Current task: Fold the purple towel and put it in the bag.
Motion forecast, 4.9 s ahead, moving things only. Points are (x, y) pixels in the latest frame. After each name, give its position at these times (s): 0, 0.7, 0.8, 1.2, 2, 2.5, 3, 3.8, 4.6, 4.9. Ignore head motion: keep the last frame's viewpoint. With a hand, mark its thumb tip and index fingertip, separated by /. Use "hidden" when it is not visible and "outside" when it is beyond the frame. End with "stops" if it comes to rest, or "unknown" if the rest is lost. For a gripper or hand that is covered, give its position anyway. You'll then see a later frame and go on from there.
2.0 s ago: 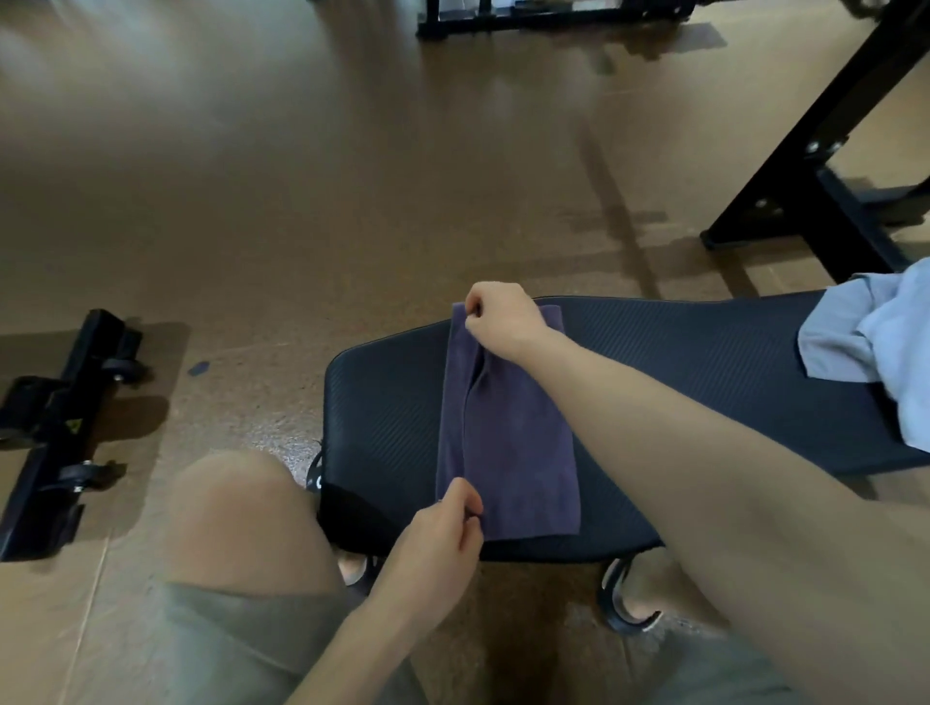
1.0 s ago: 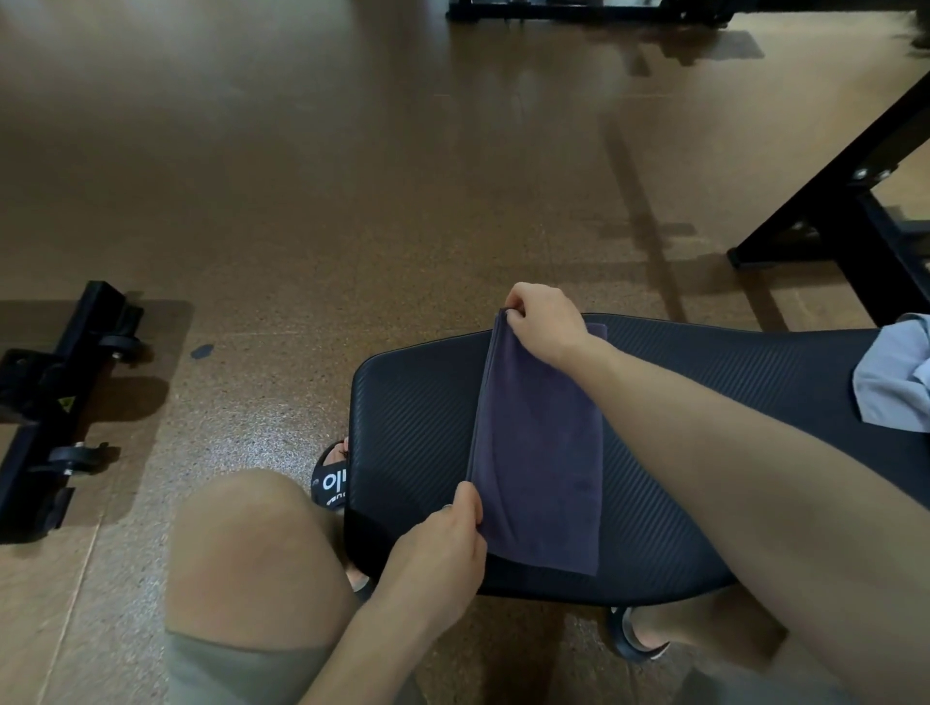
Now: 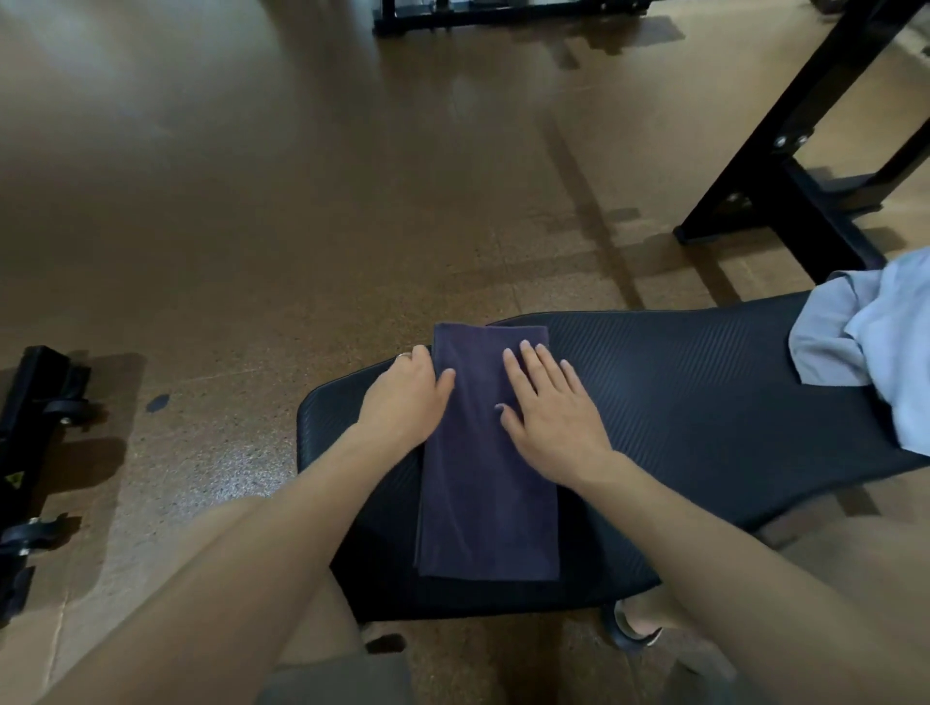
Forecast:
left hand: (450, 368)/(429, 374) (442, 337)/(443, 338) (441, 337)/(443, 335) (454, 442)/(441, 415) (440, 511)/(420, 516) (424, 522)/(415, 528) (434, 551)/(449, 505) (457, 559)/(461, 527) (442, 563)/(460, 527) (431, 553)/(448, 534)
right hand: (502, 402)/(513, 347) (505, 393)/(520, 347) (504, 394)/(518, 347) (479, 451)/(497, 393) (481, 543)/(491, 480) (479, 545)/(489, 477) (487, 562)/(494, 490) (537, 558)/(525, 512) (533, 540)/(519, 507) (547, 552)/(525, 508)

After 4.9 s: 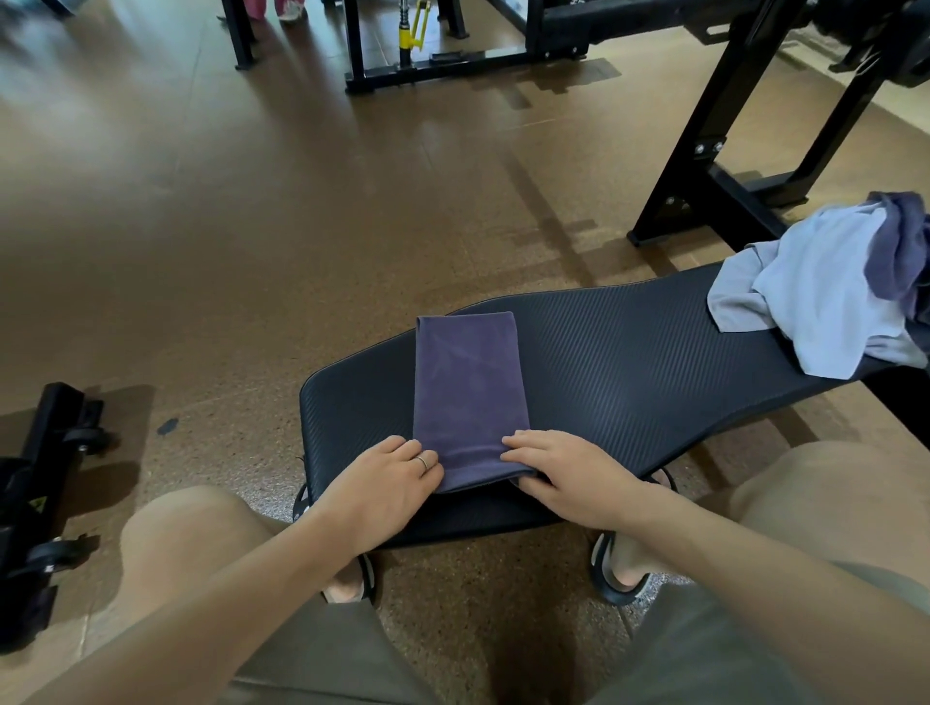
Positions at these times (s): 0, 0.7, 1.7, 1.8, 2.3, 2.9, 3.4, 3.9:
left hand: (420, 487)/(434, 474) (431, 445)/(418, 473) (427, 440)/(421, 457) (430, 441)/(422, 456) (435, 462)/(444, 437) (450, 494)/(440, 459) (423, 420)/(424, 417) (425, 401)/(416, 407)
right hand: (514, 472)/(495, 444) (522, 422)/(528, 462) (523, 427)/(533, 448) (523, 426)/(533, 438) (515, 441)/(512, 435) (520, 473)/(496, 442) (513, 389)/(509, 371) (507, 380)/(518, 378)

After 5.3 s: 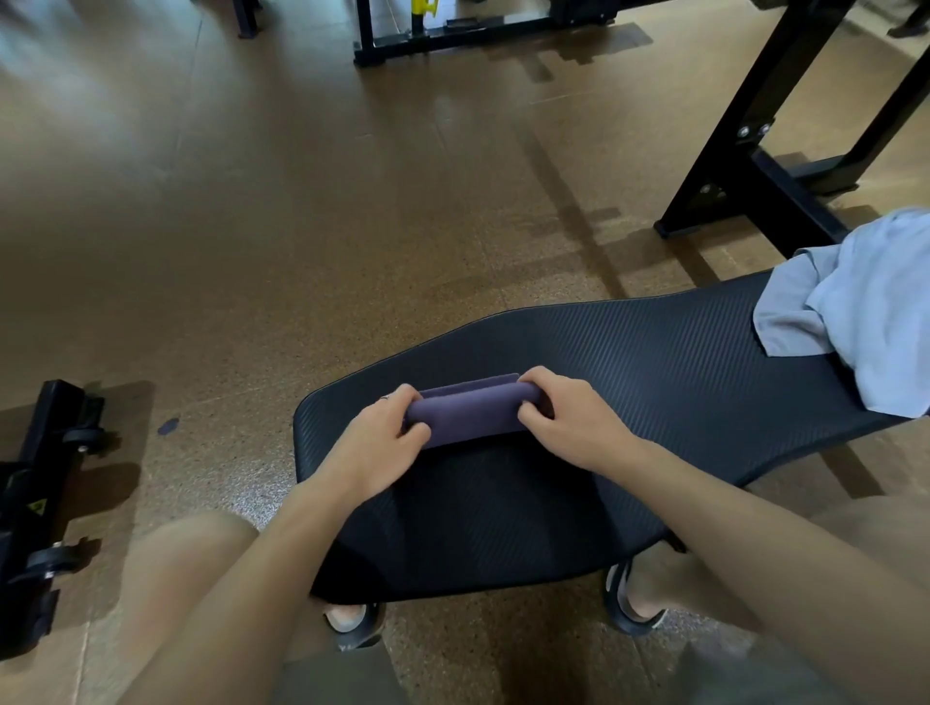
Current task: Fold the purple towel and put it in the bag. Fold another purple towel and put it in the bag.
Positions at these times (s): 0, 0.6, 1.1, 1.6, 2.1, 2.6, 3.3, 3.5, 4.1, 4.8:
purple towel: (472, 411) (471, 422) (509, 476) (526, 498) (548, 554) outside outside outside outside hidden
left hand: (419, 425)/(426, 419) (424, 417)/(423, 416) (465, 481)/(495, 432) (496, 518)/(515, 464) (569, 588)/(581, 530) outside outside outside outside outside
right hand: (521, 404)/(512, 392) (510, 392)/(518, 395) (539, 453)/(543, 452) (559, 473)/(577, 464) (583, 574)/(578, 512) outside outside outside outside outside

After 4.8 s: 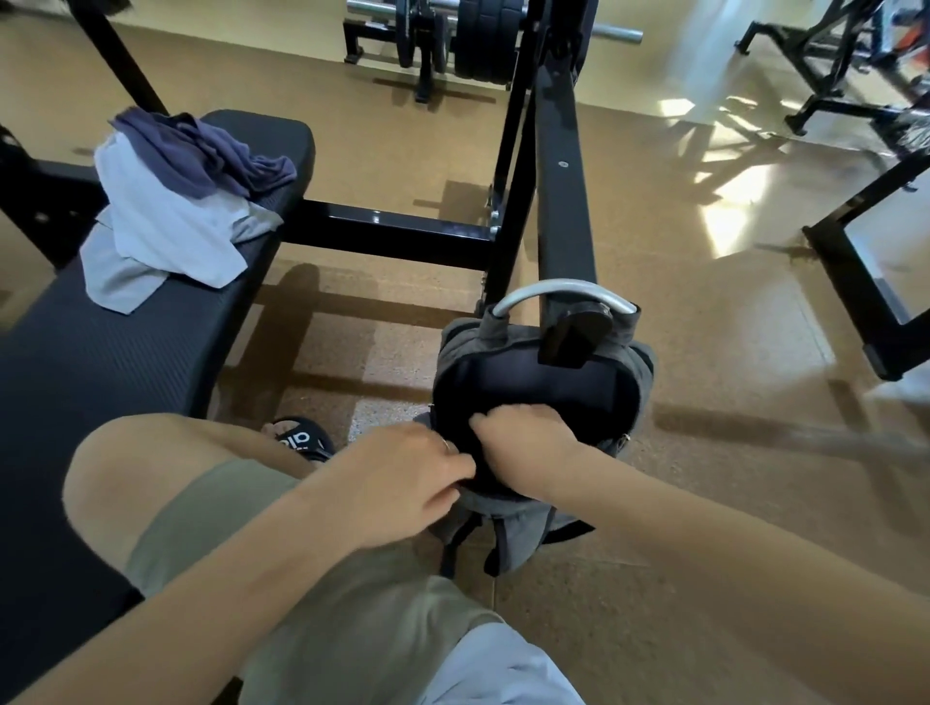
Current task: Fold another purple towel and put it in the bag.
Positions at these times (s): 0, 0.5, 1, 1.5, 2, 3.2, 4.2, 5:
purple towel with lettering: (201, 156) (201, 156) (201, 156) (197, 147) (161, 124) outside outside outside
left hand: (463, 484)/(464, 478) (158, 313)/(152, 307) (147, 337)/(141, 326) (151, 325)/(142, 315) (63, 214)/outside outside outside outside
right hand: (490, 433)/(485, 431) (230, 314)/(228, 294) (198, 255)/(221, 231) (205, 202)/(202, 207) (15, 84)/(9, 75) outside outside outside

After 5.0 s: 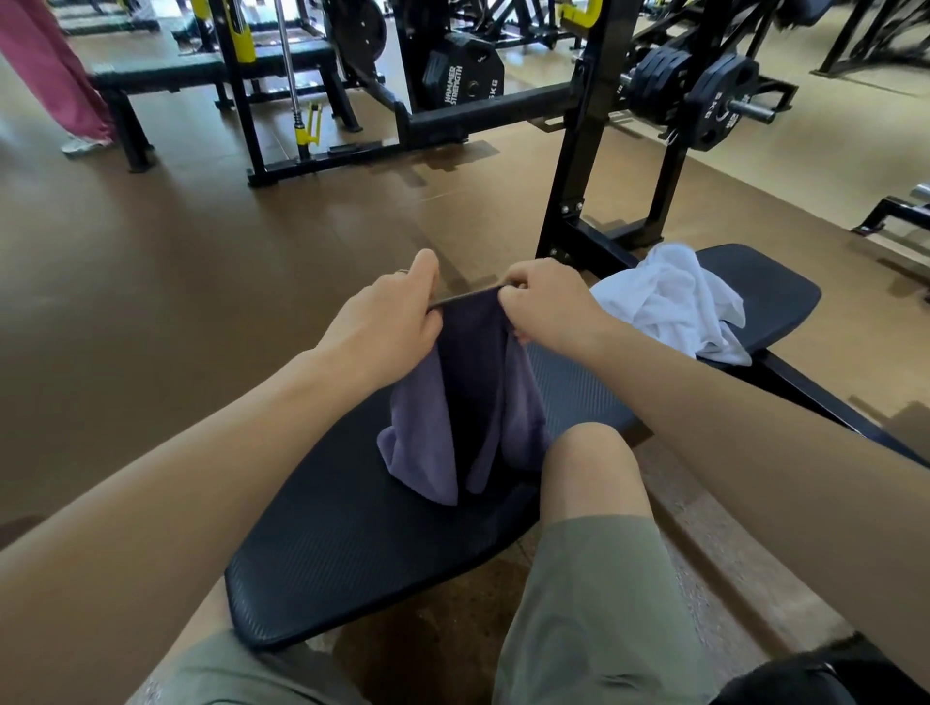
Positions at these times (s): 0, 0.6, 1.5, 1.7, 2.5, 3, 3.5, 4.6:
purple towel with lettering: (465, 392) (469, 409) (433, 402) (431, 403) (475, 392) (499, 389) (474, 380) (424, 399)
left hand: (431, 305)/(424, 297) (494, 317)/(473, 322) (409, 330)/(383, 360) (399, 335)/(379, 355) (420, 407)/(390, 427) (440, 431)/(416, 456) (404, 388)/(376, 408) (440, 317)/(419, 286)
right hand: (511, 295)/(501, 312) (489, 245)/(477, 246) (546, 277)/(525, 272) (535, 279)/(516, 285) (542, 257)/(537, 254) (562, 240)/(559, 234) (574, 241)/(574, 234) (432, 290)/(433, 281)

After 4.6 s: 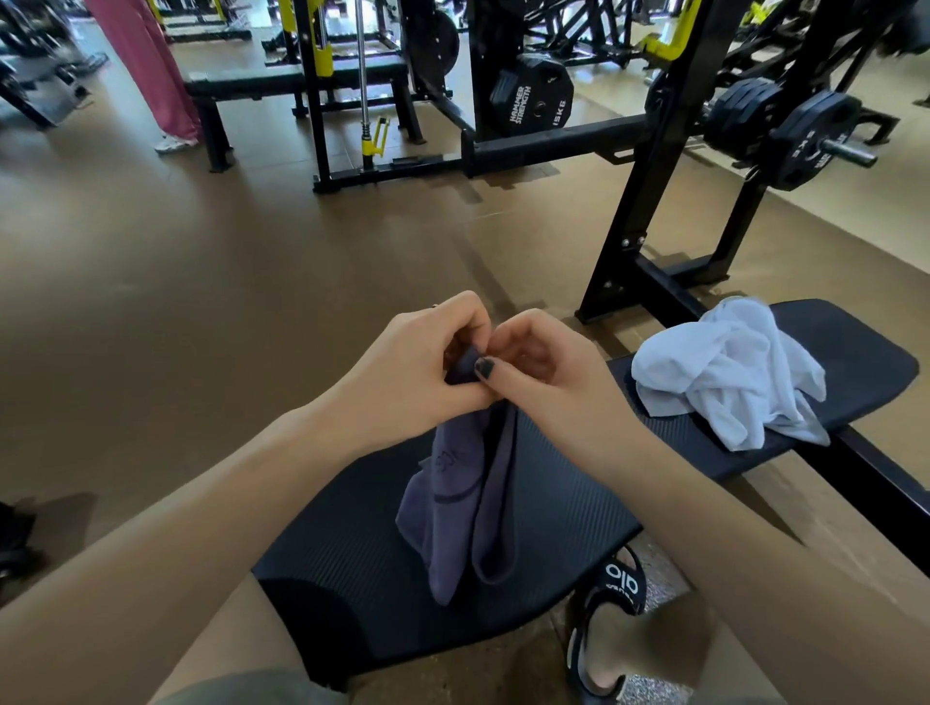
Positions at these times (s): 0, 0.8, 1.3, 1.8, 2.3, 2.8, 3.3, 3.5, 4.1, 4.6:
purple towel with lettering: (465, 487) (464, 483) (488, 471) (461, 444) (467, 421) (464, 426) (461, 422) (461, 410) (471, 334) (470, 460)
left hand: (490, 391)/(471, 360) (477, 391)/(473, 385) (474, 455)/(451, 465) (388, 428)/(353, 440) (353, 379)/(342, 403) (335, 360)/(345, 366) (315, 361)/(326, 363) (321, 348)/(323, 333) (326, 257)/(337, 250) (361, 548)/(366, 551)
right hand: (484, 363)/(486, 354) (484, 375)/(497, 381) (517, 353)/(528, 351) (576, 338)/(591, 343) (603, 332)/(613, 338) (613, 338)/(626, 341) (608, 339)/(595, 338) (611, 321)/(597, 322) (599, 232)/(590, 236) (582, 511)/(582, 516)

